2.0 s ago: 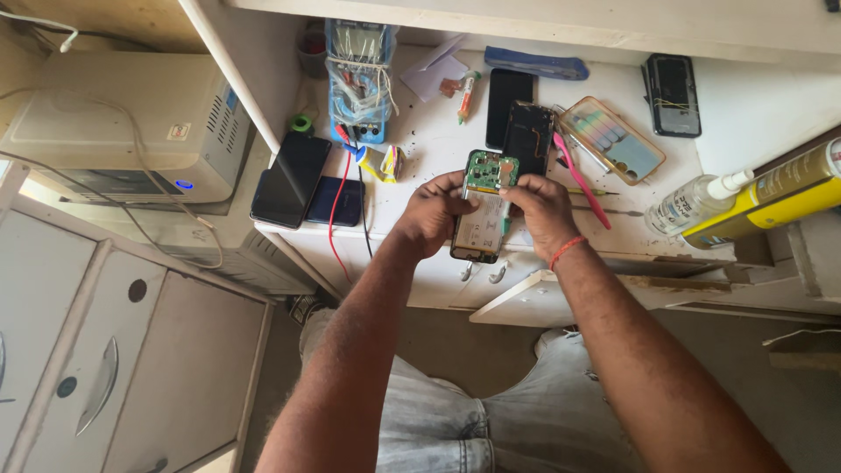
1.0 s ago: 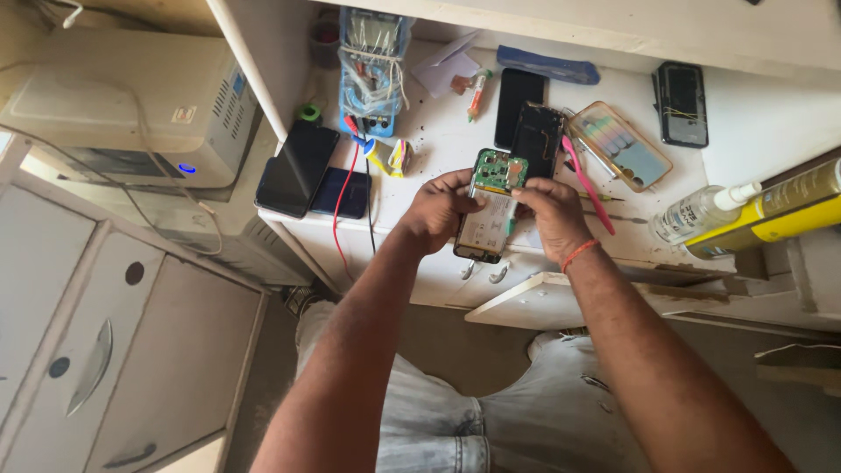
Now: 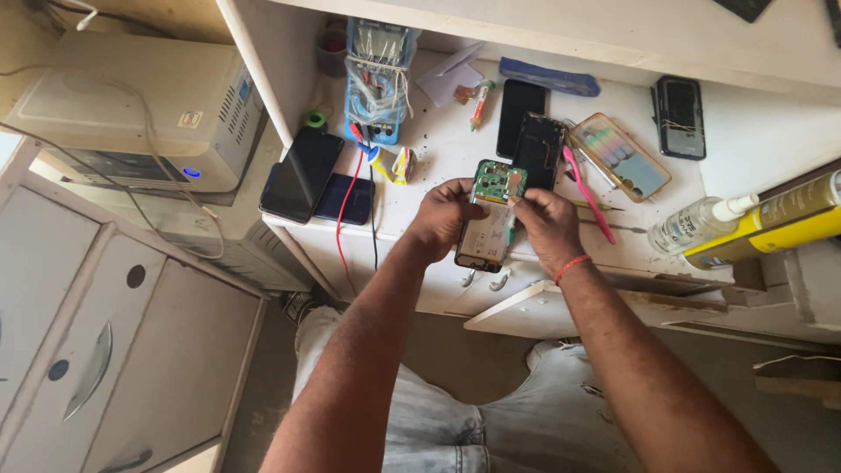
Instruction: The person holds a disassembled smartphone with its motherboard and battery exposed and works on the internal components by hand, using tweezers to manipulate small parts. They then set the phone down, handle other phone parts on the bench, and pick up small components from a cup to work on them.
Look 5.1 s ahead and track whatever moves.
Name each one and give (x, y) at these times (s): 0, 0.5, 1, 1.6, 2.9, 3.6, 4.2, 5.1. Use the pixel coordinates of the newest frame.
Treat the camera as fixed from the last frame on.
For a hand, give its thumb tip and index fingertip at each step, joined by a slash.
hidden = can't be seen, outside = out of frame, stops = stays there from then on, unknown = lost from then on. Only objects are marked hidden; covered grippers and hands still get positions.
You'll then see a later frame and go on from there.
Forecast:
opened smartphone with green motherboard: (490, 215) (492, 216) (496, 221) (496, 223) (496, 232) (501, 225) (495, 195) (503, 199)
silver phone battery with green tab: (488, 229) (490, 232) (493, 236) (494, 238) (494, 247) (500, 238) (500, 205) (509, 210)
left hand: (484, 213)/(487, 191) (495, 206)/(489, 194) (506, 202)/(497, 192) (502, 208)/(495, 195) (491, 210)/(492, 202) (476, 189)/(489, 191) (459, 168)/(471, 167) (473, 177)/(486, 166)
right hand: (510, 201)/(509, 200) (512, 203)/(511, 201) (512, 206)/(510, 205) (515, 205)/(515, 212) (517, 214)/(517, 216) (525, 203)/(522, 197) (520, 215)/(523, 197) (533, 202)/(543, 200)

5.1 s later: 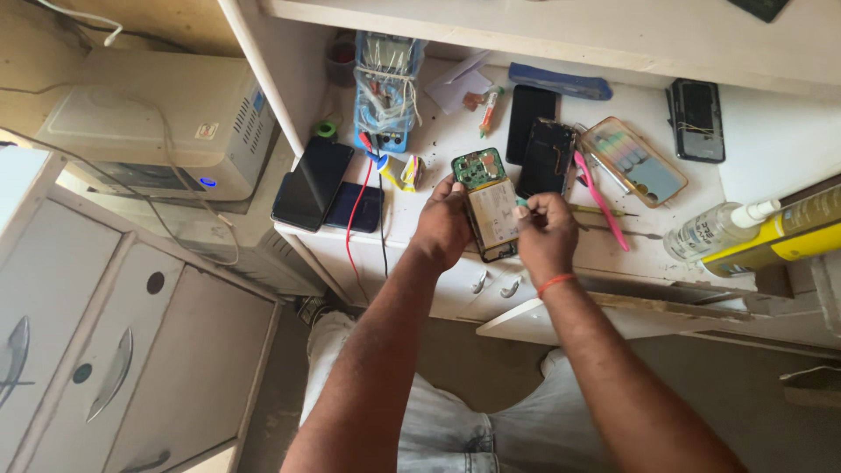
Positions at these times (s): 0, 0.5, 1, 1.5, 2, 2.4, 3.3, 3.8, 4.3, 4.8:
silver phone battery with green tab: (494, 215) (505, 214) (519, 195) (515, 204) (503, 219) (511, 226) (505, 230) (498, 217) stops
left hand: (459, 184)/(473, 173) (465, 184)/(478, 171) (466, 182)/(480, 166) (463, 184)/(478, 170) (461, 186)/(475, 176) (459, 188)/(473, 178) (458, 187)/(474, 177) (460, 186)/(476, 177) (464, 185)/(478, 177) (484, 198)/(480, 175)
right hand: (517, 207)/(526, 205) (529, 204)/(533, 207) (543, 194)/(545, 195) (538, 203)/(539, 202) (524, 210)/(526, 211) (533, 217)/(536, 215) (524, 222)/(528, 224) (522, 211)/(526, 211) (523, 229)/(524, 206) (520, 231)/(523, 211)

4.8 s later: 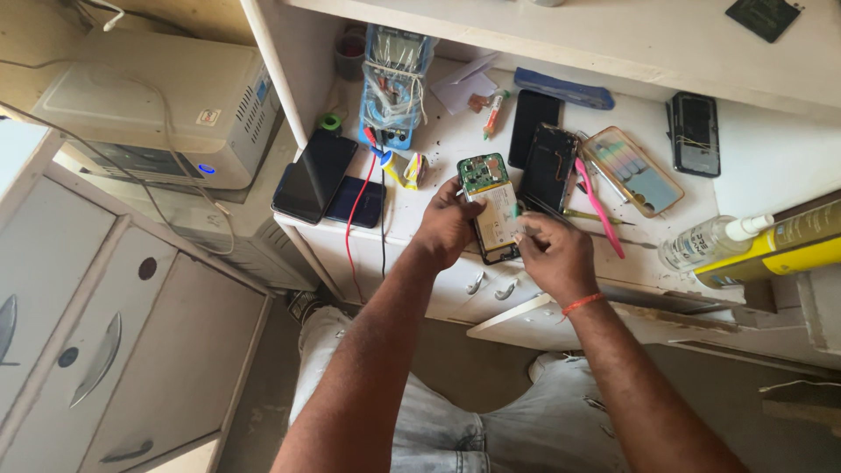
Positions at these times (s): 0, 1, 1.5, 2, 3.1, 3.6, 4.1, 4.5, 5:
right hand: (518, 236)/(522, 215) (509, 232)/(514, 231) (521, 190)/(524, 181) (512, 196)/(516, 197) (517, 195)/(522, 196) (515, 191)/(517, 198) (514, 195)/(514, 205) stops

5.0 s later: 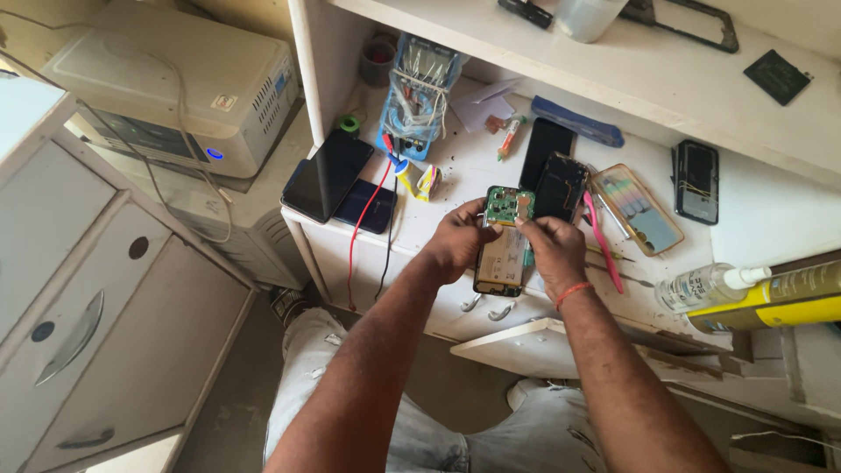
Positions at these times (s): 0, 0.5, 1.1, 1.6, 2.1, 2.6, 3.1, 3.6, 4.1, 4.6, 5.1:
opened smartphone with green motherboard: (503, 240) (502, 242) (503, 244) (502, 246) (502, 245) (502, 246) (502, 247) (504, 246) (502, 248) (495, 251) (489, 255)
silver phone battery with green tab: (502, 255) (501, 257) (500, 259) (500, 261) (499, 260) (499, 260) (498, 261) (500, 261) (498, 262) (491, 263) (486, 268)
left hand: (502, 228)/(505, 205) (501, 230)/(507, 208) (502, 238)/(508, 208) (504, 240)/(513, 207) (503, 239)/(512, 206) (504, 241)/(512, 206) (502, 242)/(513, 208) (505, 240)/(513, 207) (507, 239)/(516, 213) (494, 241)/(505, 215) (484, 246)/(496, 224)
right hand: (520, 222)/(522, 232) (521, 224)/(525, 235) (522, 228)/(525, 235) (523, 227)/(527, 224) (524, 228)/(527, 225) (524, 228)/(528, 227) (525, 228)/(530, 226) (534, 229)/(545, 215) (518, 236)/(527, 229) (520, 236)/(522, 229) (515, 245)/(510, 236)

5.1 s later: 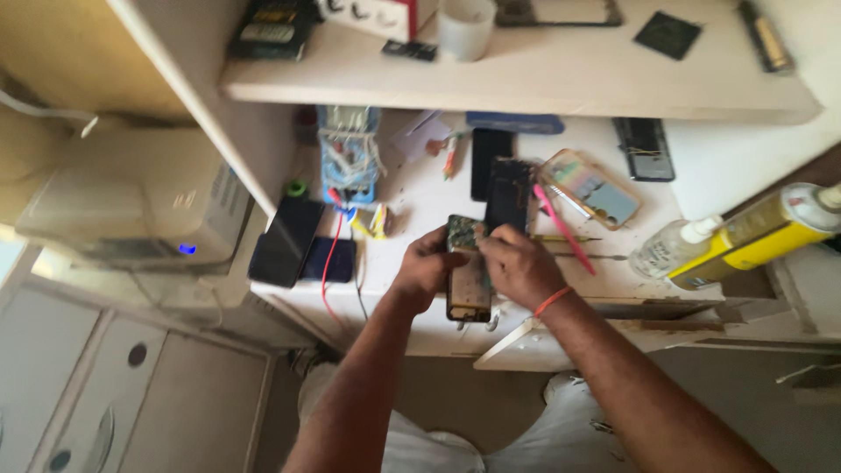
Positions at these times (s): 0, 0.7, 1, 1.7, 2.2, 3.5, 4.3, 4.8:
right hand: (488, 252)/(481, 245) (486, 257)/(473, 245) (485, 261)/(475, 246) (485, 263)/(476, 250) (487, 264)/(475, 248) (497, 269)/(494, 264) (483, 258)/(483, 244) (480, 252)/(481, 244)

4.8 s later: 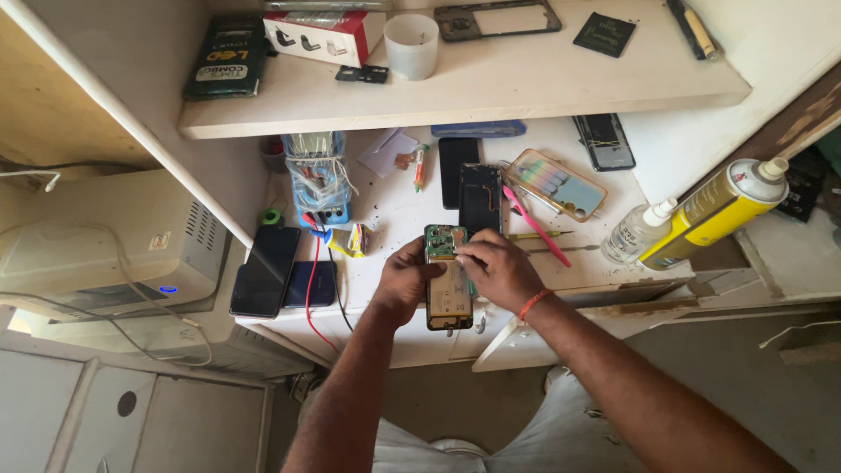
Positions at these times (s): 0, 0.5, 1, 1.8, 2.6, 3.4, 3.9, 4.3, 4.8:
right hand: (460, 259)/(460, 251) (465, 270)/(460, 262) (467, 270)/(461, 261) (479, 274)/(463, 259) (469, 265)/(474, 242) (455, 250)/(466, 259) (455, 252)/(470, 262) stops

